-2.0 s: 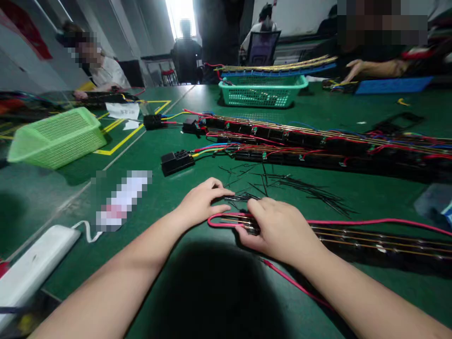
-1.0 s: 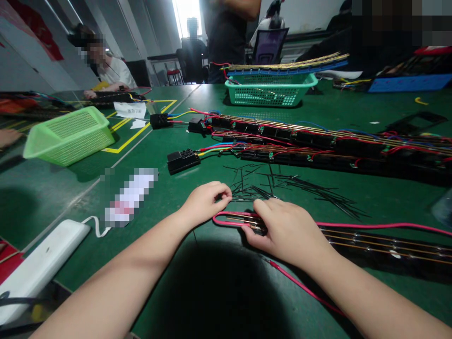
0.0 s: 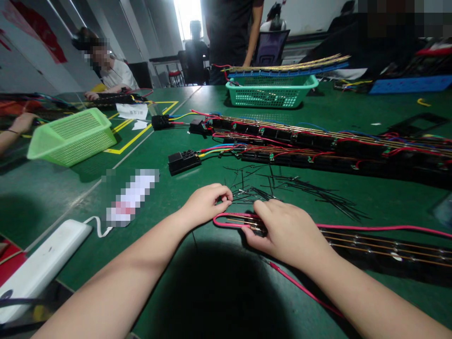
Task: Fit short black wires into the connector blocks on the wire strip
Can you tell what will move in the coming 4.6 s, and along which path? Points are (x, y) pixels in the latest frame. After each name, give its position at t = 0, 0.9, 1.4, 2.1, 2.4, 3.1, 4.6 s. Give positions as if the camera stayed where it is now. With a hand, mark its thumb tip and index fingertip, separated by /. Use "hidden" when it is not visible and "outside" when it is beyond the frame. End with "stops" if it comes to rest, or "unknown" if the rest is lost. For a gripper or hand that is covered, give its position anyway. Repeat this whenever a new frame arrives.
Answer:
short black wire: (237, 201) (238, 202) (239, 202) (239, 203) (239, 204) (237, 203) (247, 209)
left hand: (228, 202)/(231, 202) (228, 202)/(231, 204) (228, 203)/(232, 203) (229, 204)/(231, 203) (230, 204)/(230, 203) (228, 203)/(228, 204) (243, 216)/(239, 211)
right hand: (249, 224)/(259, 221) (248, 224)/(260, 221) (249, 224)/(260, 221) (249, 224)/(260, 221) (248, 224)/(260, 221) (248, 223)/(260, 222) (254, 214)/(251, 208)

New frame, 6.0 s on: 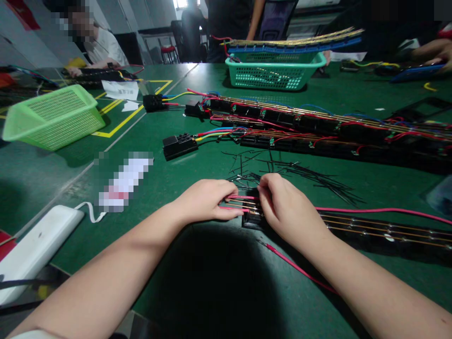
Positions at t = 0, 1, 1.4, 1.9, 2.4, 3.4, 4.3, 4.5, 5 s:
short black wire: (258, 193) (254, 198) (258, 194) (257, 195) (257, 195) (252, 198) (252, 194) (246, 199) (243, 209)
left hand: (241, 213)/(231, 201) (240, 213)/(237, 205) (246, 214)/(240, 205) (245, 214)/(239, 202) (240, 214)/(236, 204) stops
right hand: (261, 189)/(258, 189) (259, 195)/(258, 196) (263, 195)/(265, 196) (261, 196)/(263, 199) (262, 195)/(261, 198) (257, 201)/(259, 200) (255, 199)/(257, 186) (253, 200)/(257, 198) (248, 213)/(246, 216)

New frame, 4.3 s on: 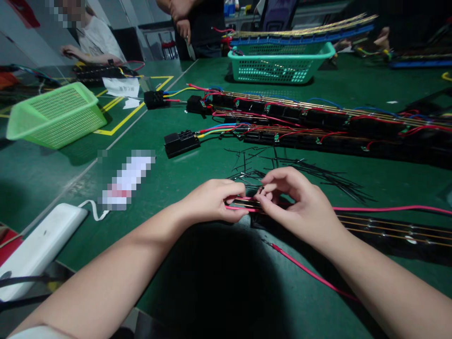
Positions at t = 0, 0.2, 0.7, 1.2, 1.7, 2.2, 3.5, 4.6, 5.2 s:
short black wire: (257, 193) (251, 198) (248, 208) (247, 208) (248, 205) (250, 199) stops
left hand: (246, 212)/(239, 205) (246, 212)/(238, 205) (244, 210)/(239, 204) (243, 211)/(243, 202) (244, 210)/(247, 194) (248, 203)/(250, 181) (242, 194)/(251, 195) stops
right hand: (260, 198)/(262, 185) (258, 199)/(262, 197) (253, 213)/(250, 215) (252, 212)/(250, 216) (253, 211)/(250, 216) (254, 203)/(253, 205) (255, 202)/(255, 206) (254, 199)/(256, 203) (256, 199)/(260, 202)

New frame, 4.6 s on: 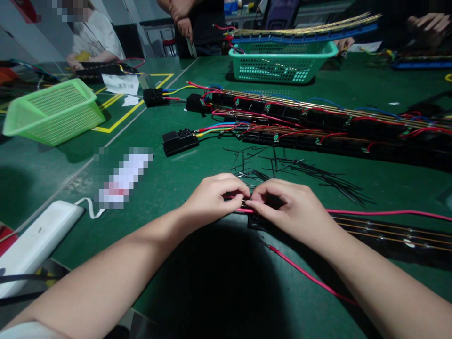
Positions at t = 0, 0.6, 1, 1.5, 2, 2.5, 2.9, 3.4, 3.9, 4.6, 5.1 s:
short black wire: (245, 200) (246, 199) (247, 198) (251, 196) (252, 194) (248, 192) (246, 193) (245, 194) (242, 194) (243, 191) (245, 189)
left hand: (241, 194)/(249, 198) (241, 196)/(248, 197) (240, 196)/(246, 197) (247, 198)/(251, 195) (248, 196)/(249, 196) (246, 195)/(244, 195) (247, 198)/(244, 193) (246, 198)/(242, 193) (243, 196)/(241, 191) stops
right hand: (251, 200)/(253, 203) (254, 199)/(257, 203) (254, 197)/(252, 201) (255, 196)/(251, 199) (257, 194)/(254, 197) (263, 188)/(260, 191) (252, 205)/(251, 197) (249, 209)/(262, 202) (244, 212)/(258, 205) (248, 213)/(252, 205) (249, 213)/(252, 206)

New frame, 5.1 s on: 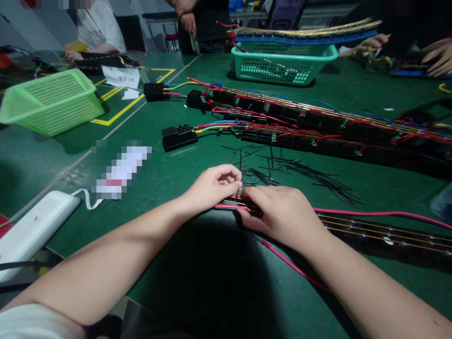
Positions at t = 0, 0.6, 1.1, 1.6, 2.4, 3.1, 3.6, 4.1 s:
left hand: (242, 186)/(239, 184) (242, 178)/(238, 178) (241, 198)/(239, 193) (241, 197)/(239, 192) (246, 192)/(240, 189) (244, 190)/(239, 191) (243, 191)/(235, 196) (242, 194)/(235, 197)

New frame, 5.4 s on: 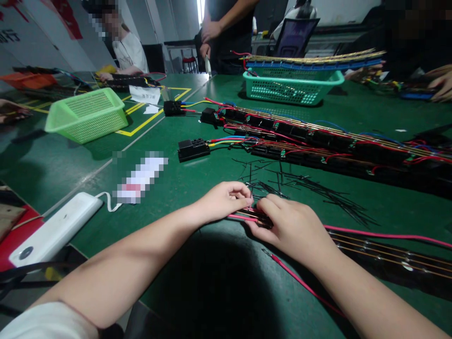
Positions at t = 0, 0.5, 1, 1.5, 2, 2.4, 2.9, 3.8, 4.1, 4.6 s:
left hand: (255, 203)/(250, 201) (253, 201)/(249, 201) (255, 209)/(247, 202) (254, 205)/(249, 202) (256, 201)/(248, 199) (255, 207)/(242, 211) (252, 205)/(237, 211) (249, 204)/(232, 207) (250, 204)/(233, 207) (251, 208)/(244, 213)

